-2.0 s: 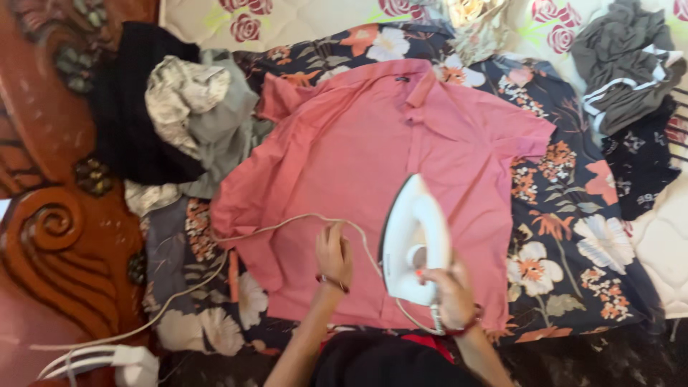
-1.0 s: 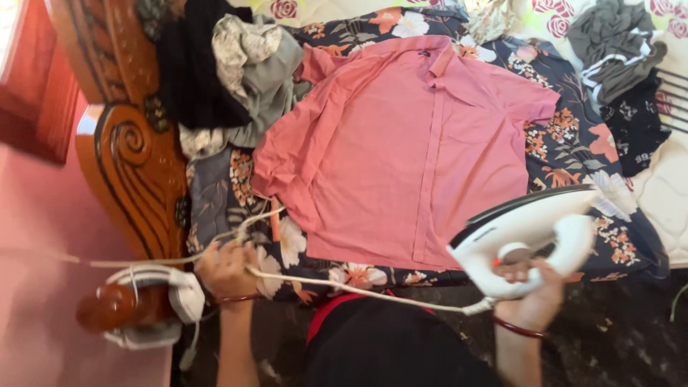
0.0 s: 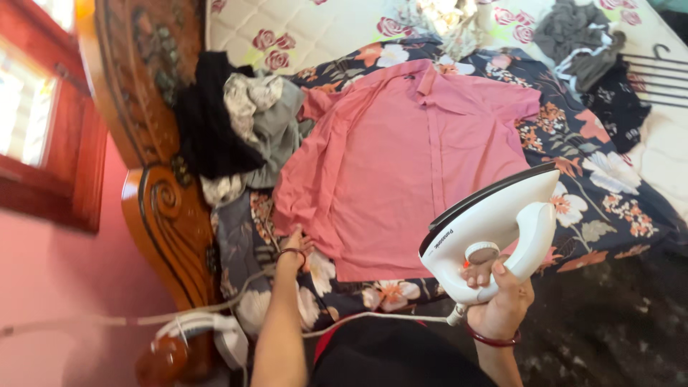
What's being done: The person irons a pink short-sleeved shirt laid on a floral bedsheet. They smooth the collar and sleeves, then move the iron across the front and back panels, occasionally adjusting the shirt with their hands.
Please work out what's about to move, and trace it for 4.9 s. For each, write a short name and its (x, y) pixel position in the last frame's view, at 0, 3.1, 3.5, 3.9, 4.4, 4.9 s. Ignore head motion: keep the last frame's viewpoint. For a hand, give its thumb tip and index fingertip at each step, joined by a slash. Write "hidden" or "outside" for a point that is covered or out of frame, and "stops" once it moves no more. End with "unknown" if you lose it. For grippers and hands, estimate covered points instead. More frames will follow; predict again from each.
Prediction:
white electric iron: (492, 234) hidden hidden (424, 187) (418, 172) (400, 124)
pink short-sleeved shirt: (403, 172) (407, 163) (409, 156) (407, 162) (411, 158) (411, 153)
left hand: (307, 234)/(312, 232) (307, 89)/(287, 89) (287, 96)/(283, 99) (285, 107)/(267, 120) (301, 111)/(285, 118) (287, 127)/(278, 122)

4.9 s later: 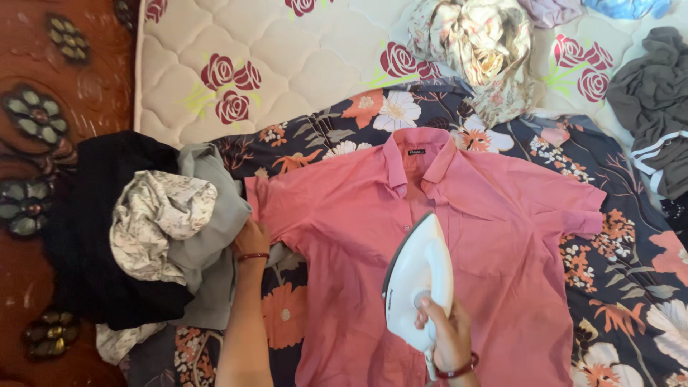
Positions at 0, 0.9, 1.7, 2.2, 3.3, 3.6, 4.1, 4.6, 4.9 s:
white electric iron: (419, 285) (305, 257) (345, 250) (340, 255) (340, 275) (334, 289) (319, 319) (306, 345) (336, 361)
pink short-sleeved shirt: (430, 274) (414, 261) (420, 249) (425, 255) (429, 282) (432, 289) (433, 292) (432, 304) (430, 333)
left hand: (258, 220)/(246, 213) (320, 263)/(316, 268) (358, 259)/(351, 262) (353, 258)/(347, 264) (347, 271)/(343, 276) (339, 286)/(336, 292) (323, 314)/(320, 316) (310, 340)/(308, 342) (355, 372)/(346, 367)
right hand: (426, 302)/(425, 300) (380, 193)/(385, 198) (407, 128)/(413, 122) (404, 235)/(407, 236) (416, 291)/(427, 289) (426, 313)/(431, 313) outside outside outside

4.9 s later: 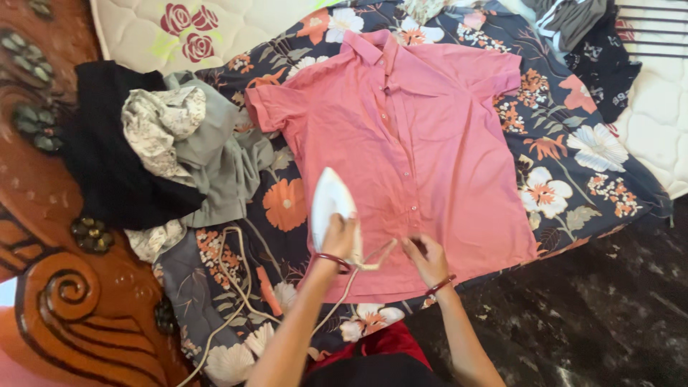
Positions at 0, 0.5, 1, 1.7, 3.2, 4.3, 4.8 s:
white electric iron: (334, 215) (391, 241) (392, 246) (393, 251) (354, 201) (335, 231) (319, 194)
left hand: (351, 216)/(344, 221) (358, 243)/(361, 247) (327, 298)/(320, 294) (307, 251)/(299, 250) (340, 300)/(340, 297) (312, 265)/(309, 264) (314, 268)/(311, 268)
right hand: (406, 244)/(406, 243) (395, 257)/(396, 247) (399, 252)/(400, 247) (392, 251)/(395, 249) (351, 199)/(359, 195) (332, 233)/(345, 223) (314, 195)/(328, 189)

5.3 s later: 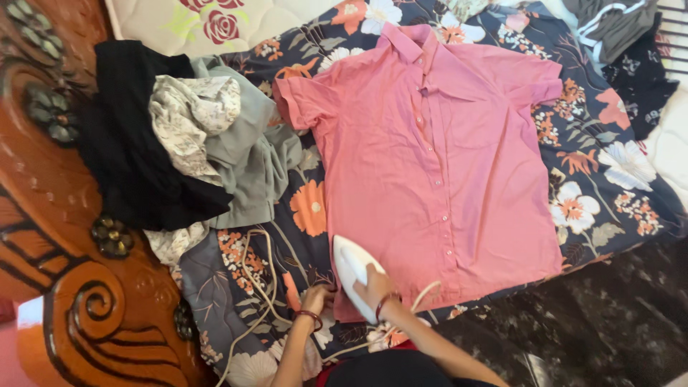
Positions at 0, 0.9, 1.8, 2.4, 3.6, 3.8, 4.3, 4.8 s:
white electric iron: (358, 276) (390, 289) (358, 293) (389, 275) (403, 261) (386, 269) (382, 216) (371, 260)
left hand: (330, 289)/(337, 287) (329, 290)/(321, 285) (319, 288)/(317, 288) (352, 319)/(353, 308) (365, 319)/(368, 306) (355, 308)/(352, 299) (347, 314)/(331, 285) (346, 311)/(329, 282)
right hand: (354, 279)/(367, 271) (390, 291)/(403, 284) (354, 300)/(367, 290) (389, 281)/(400, 272) (405, 266)/(415, 257) (380, 273)/(395, 267) (377, 217)/(391, 211) (365, 267)/(378, 257)

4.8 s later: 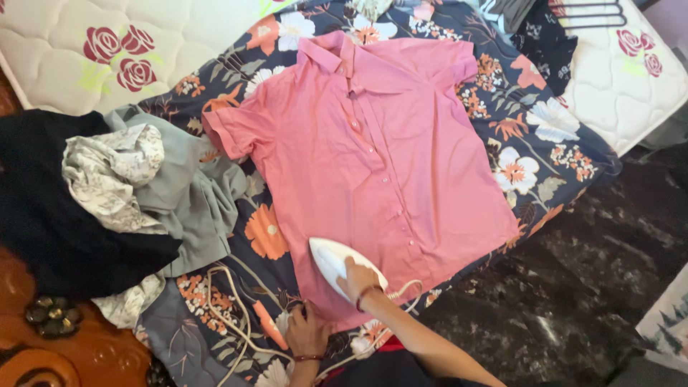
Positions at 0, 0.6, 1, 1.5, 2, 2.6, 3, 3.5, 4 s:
white electric iron: (344, 269) (372, 245) (362, 189) (353, 166) (345, 138) (332, 108) (330, 103) (321, 94) (310, 85)
pink short-sleeved shirt: (385, 177) (388, 182) (388, 182) (388, 182) (388, 182) (390, 182) (392, 180) (383, 168) (380, 161)
left hand: (331, 326)/(307, 301) (332, 264)/(324, 251) (336, 242)/(312, 225) (338, 238)/(310, 221) (300, 119)/(297, 110) (309, 70)/(301, 71) (306, 66)/(301, 68) (272, 114)/(256, 120) (225, 151)/(205, 161)
right hand: (339, 277)/(350, 264) (371, 248)/(384, 240) (360, 191)/(375, 183) (350, 163)/(364, 161) (338, 133)/(354, 134) (326, 103)/(340, 105) (324, 99)/(337, 98) (316, 89)/(329, 90) (308, 78)/(319, 84)

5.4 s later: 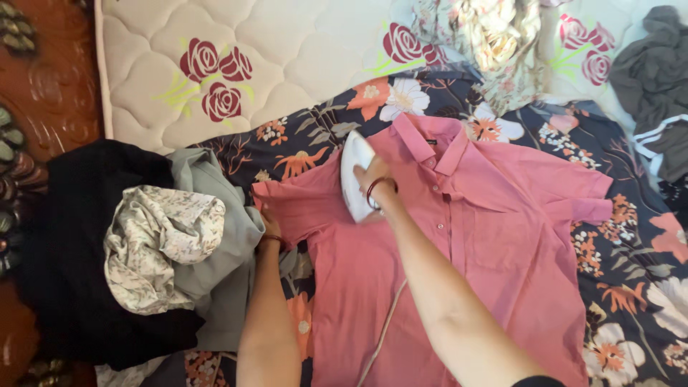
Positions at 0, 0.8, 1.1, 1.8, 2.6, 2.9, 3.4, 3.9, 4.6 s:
white electric iron: (359, 175) (344, 169) (362, 207) (410, 200) (477, 241) (513, 249) (513, 189) (461, 132) (455, 136)
pink short-sleeved shirt: (443, 263) (439, 259) (440, 260) (442, 264) (443, 254) (443, 248) stops
left hand: (264, 201)/(250, 200) (260, 202)/(247, 204) (262, 203)/(250, 206) (260, 201)/(253, 206) (336, 184)/(321, 183) (413, 136)/(401, 146) (404, 150)/(389, 140) (406, 154)/(392, 127) (404, 155)/(405, 133)
right hand: (354, 169)/(363, 181) (336, 162)/(354, 161) (357, 200)/(376, 194) (408, 190)/(428, 187) (486, 241)/(485, 243) (531, 252)/(526, 261) (529, 188)/(523, 193) (464, 113)/(466, 130) (458, 115)/(461, 132)

